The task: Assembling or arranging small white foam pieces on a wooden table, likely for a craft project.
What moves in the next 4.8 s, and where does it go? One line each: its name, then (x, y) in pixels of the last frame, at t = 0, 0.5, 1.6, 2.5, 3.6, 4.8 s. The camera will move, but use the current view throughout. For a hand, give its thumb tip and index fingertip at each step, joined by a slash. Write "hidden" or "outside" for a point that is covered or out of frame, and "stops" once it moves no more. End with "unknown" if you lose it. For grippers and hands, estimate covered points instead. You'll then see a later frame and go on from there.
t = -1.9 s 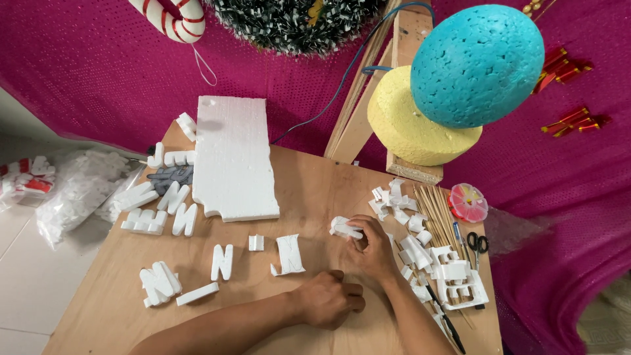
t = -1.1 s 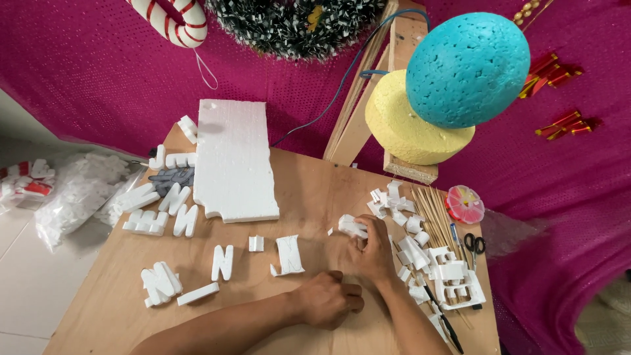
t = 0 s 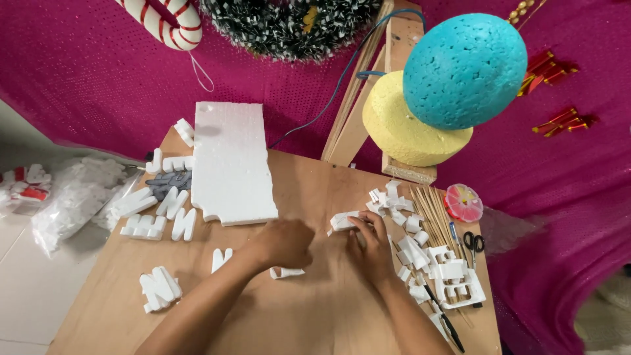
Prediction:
left hand: (305, 257)/(297, 254) (309, 221)/(325, 211) (316, 224)/(325, 218) stops

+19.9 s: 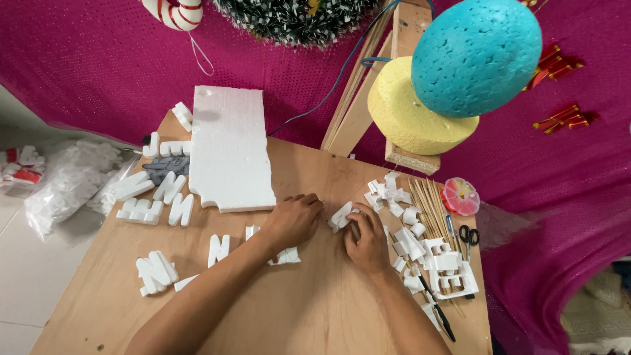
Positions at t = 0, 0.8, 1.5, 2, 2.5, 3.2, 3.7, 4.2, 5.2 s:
white foam letter N: (341, 216) (341, 230) (351, 262) (341, 270) (362, 258) (347, 240) (342, 228) stops
small white foam offcut: hidden hidden hidden (322, 264) (328, 282) (340, 313) (339, 328) stops
left hand: (316, 214)/(317, 212) (310, 209)/(314, 210) (327, 288)/(319, 261) (324, 269)/(323, 258) (330, 291)/(333, 274) (333, 327)/(350, 308) (334, 339)/(347, 322) stops
right hand: (351, 227)/(348, 219) (349, 244)/(348, 236) (349, 273)/(361, 259) (344, 277)/(350, 266) (356, 265)/(371, 251) (345, 250)/(349, 231) (343, 238)/(345, 219) stops

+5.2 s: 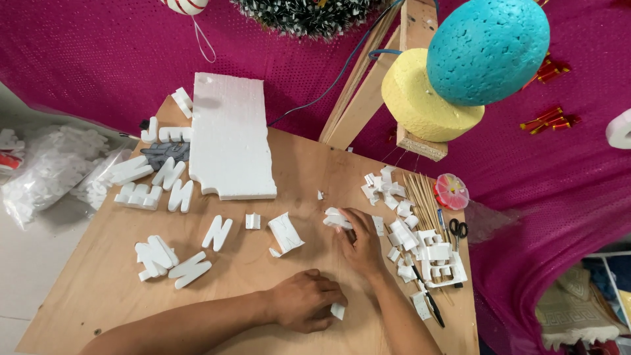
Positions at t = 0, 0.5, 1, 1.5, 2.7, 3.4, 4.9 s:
left hand: (331, 323)/(343, 304) (332, 322)/(343, 305) (331, 324)/(343, 305) (332, 322)/(346, 304) (362, 345)/(364, 345) stops
right hand: (339, 227)/(340, 210) (338, 229)/(339, 211) (348, 238)/(336, 224) (348, 235)/(339, 222) (337, 237)/(344, 220) stops

